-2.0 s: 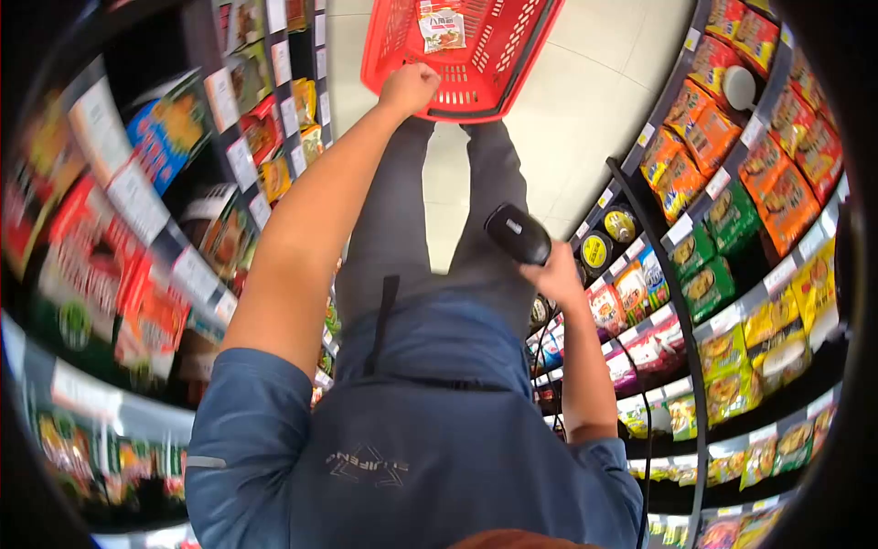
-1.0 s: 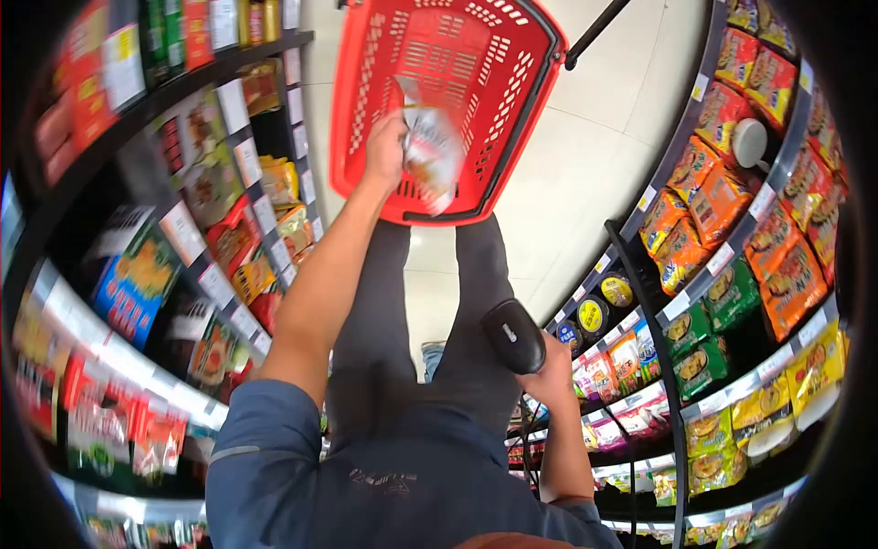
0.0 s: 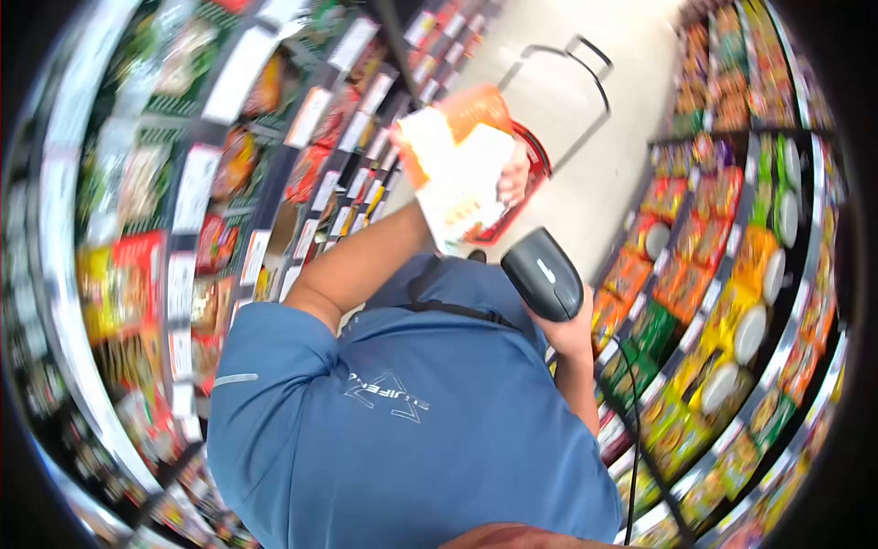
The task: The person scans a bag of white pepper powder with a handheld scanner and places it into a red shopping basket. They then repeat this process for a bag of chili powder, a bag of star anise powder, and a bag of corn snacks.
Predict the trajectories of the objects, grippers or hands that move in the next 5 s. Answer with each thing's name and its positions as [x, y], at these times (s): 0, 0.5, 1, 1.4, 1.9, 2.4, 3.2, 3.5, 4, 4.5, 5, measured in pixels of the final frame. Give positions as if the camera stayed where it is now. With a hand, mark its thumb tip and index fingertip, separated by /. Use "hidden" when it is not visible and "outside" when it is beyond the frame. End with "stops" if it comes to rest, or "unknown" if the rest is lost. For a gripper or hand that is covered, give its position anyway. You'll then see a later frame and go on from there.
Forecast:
red and white star anise powder bag: [460, 165] [510, 255] [465, 326] [318, 355] [262, 390] [187, 472] [158, 460] [161, 457] [159, 452] [152, 443] [152, 443]
black handheld barcode scanner: [543, 274] [528, 294] [554, 312] [403, 386] [313, 402] [204, 489] [181, 462] [174, 453] [221, 449] [374, 316] [513, 341]
left hand: [512, 150]/[495, 169] [465, 268]/[466, 266] [425, 350]/[436, 344] [296, 402]/[315, 392] [266, 429]/[253, 416] [181, 468]/[170, 477] [177, 471]/[172, 485] [185, 474]/[179, 486] [166, 442]/[150, 446] [209, 533]/[195, 514] outside
right hand: [528, 303]/[536, 281] [514, 323]/[527, 284] [533, 351]/[528, 291] [396, 398]/[375, 372] [319, 415]/[290, 375] [185, 487]/[158, 447] [191, 460]/[163, 460] [184, 452]/[162, 449] [232, 450]/[200, 440] [387, 335]/[390, 316] [509, 352]/[512, 355]

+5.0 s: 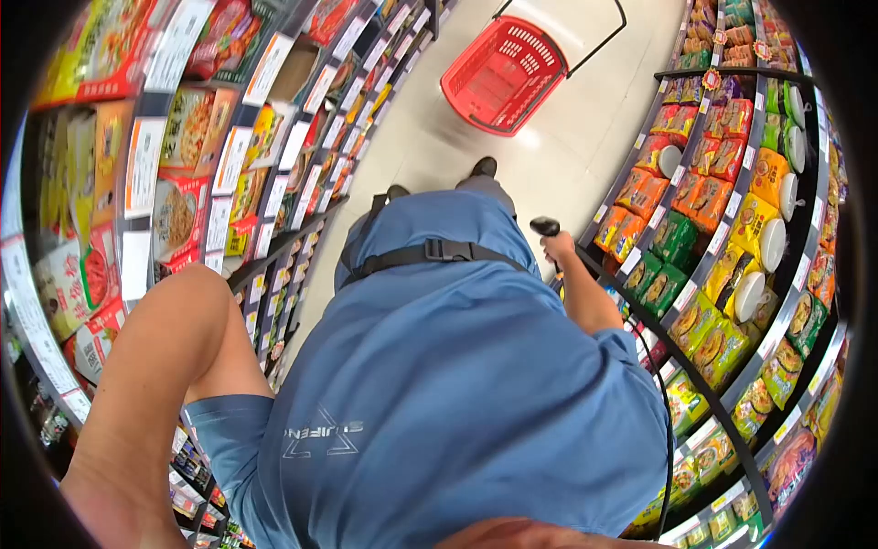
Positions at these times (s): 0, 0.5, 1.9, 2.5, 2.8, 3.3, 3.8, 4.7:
black handheld barcode scanner: [545, 228] [578, 138] [594, 130] [639, 62] [637, 75] [634, 43] [617, 9] [624, 2]
right hand: [541, 241]/[544, 245] [578, 153]/[580, 154] [589, 141]/[594, 147] [636, 72]/[639, 76] [634, 85]/[639, 90] [630, 53]/[633, 54] [618, 17]/[621, 21] [629, 10]/[631, 13]

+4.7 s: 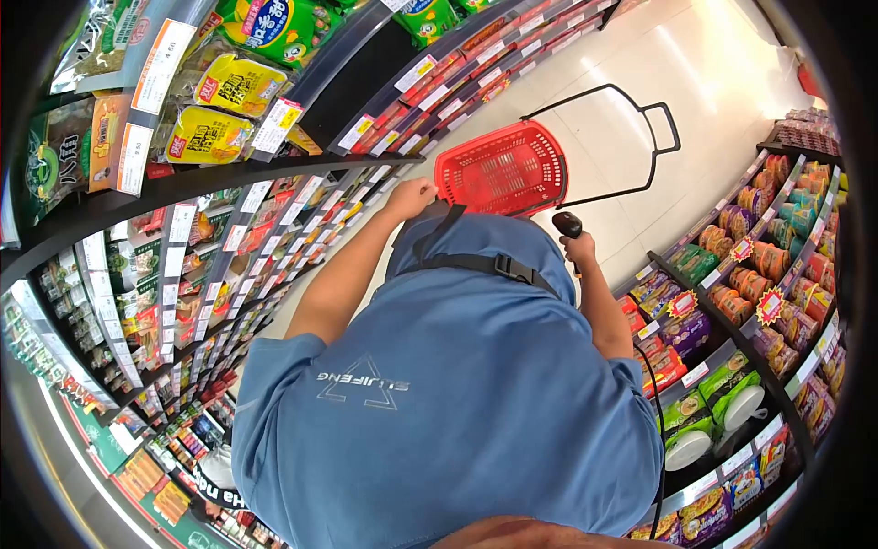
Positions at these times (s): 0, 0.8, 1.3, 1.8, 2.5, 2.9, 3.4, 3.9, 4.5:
black handheld barcode scanner: [567, 225] [584, 221] [581, 223] [552, 252] [534, 261] [534, 245] [537, 247] [541, 245] [552, 235]
left hand: [437, 190]/[431, 192] [422, 218]/[416, 222] [429, 219]/[426, 221] [415, 207]/[410, 208] [385, 160]/[381, 153] [365, 139]/[349, 117] [363, 141]/[343, 118] [358, 147]/[336, 123] [367, 159]/[348, 139]
right hand: [562, 240]/[566, 240] [579, 234]/[583, 237] [576, 237]/[580, 239] [544, 265]/[549, 267] [527, 271]/[530, 276] [525, 256]/[531, 260] [529, 257]/[533, 261] [534, 256]/[537, 259] [544, 247]/[546, 250]

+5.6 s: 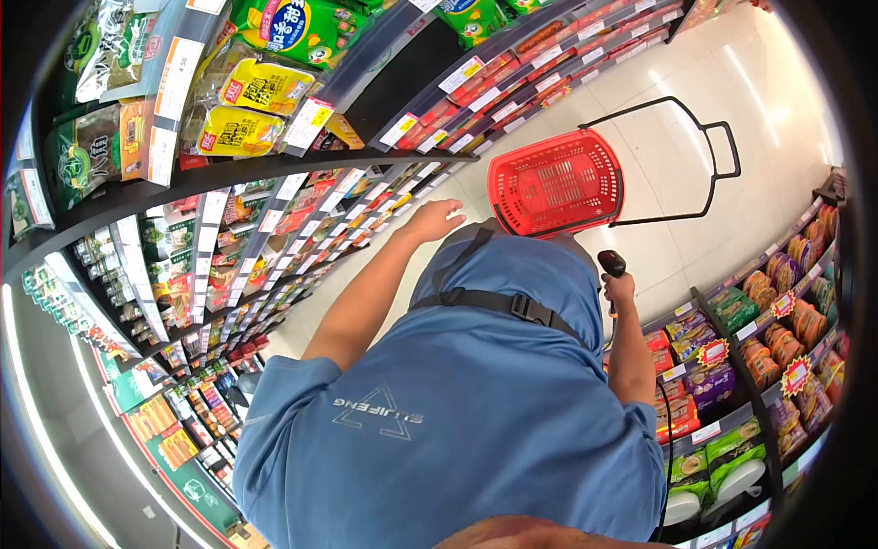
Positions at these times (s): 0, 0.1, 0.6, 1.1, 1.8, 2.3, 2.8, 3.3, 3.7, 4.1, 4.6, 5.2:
black handheld barcode scanner: [612, 264] [614, 260] [622, 248] [623, 260] [582, 282] [566, 298] [561, 298] [556, 299] [549, 300] [549, 301] [548, 297] [548, 293]
left hand: [464, 220]/[460, 207] [463, 223]/[460, 211] [470, 244]/[466, 234] [475, 233]/[472, 227] [444, 222]/[445, 215] unknown
right hand: [603, 277]/[606, 280] [605, 274]/[608, 277] [617, 264]/[620, 265] [616, 276]/[620, 277] [574, 292]/[578, 298] [554, 309]/[560, 310] [548, 309]/[556, 310] [545, 311]/[548, 313] [540, 311]/[540, 313] [540, 310]/[540, 314] [539, 308]/[540, 310] [539, 302]/[541, 306]

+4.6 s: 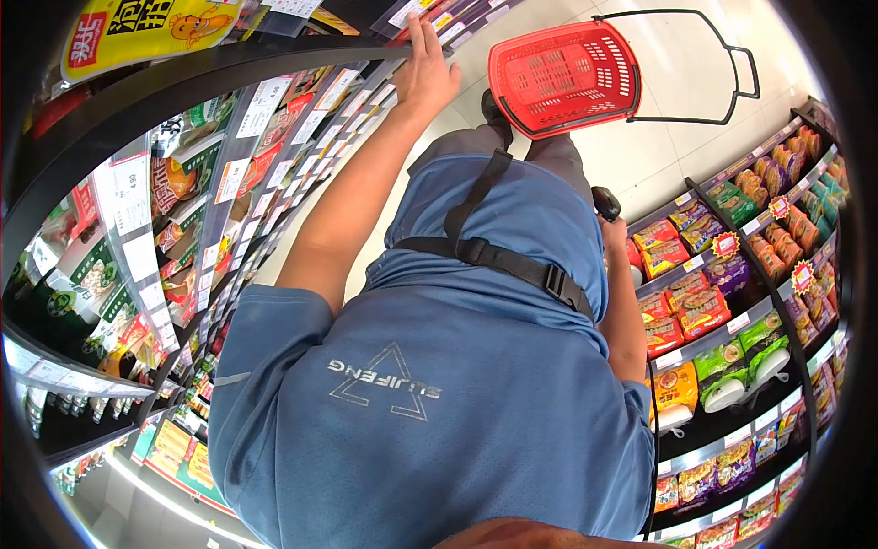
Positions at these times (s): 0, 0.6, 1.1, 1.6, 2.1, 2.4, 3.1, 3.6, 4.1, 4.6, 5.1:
right hand: [597, 216]/[599, 219] [598, 210]/[601, 215] [603, 207]/[605, 212] stops

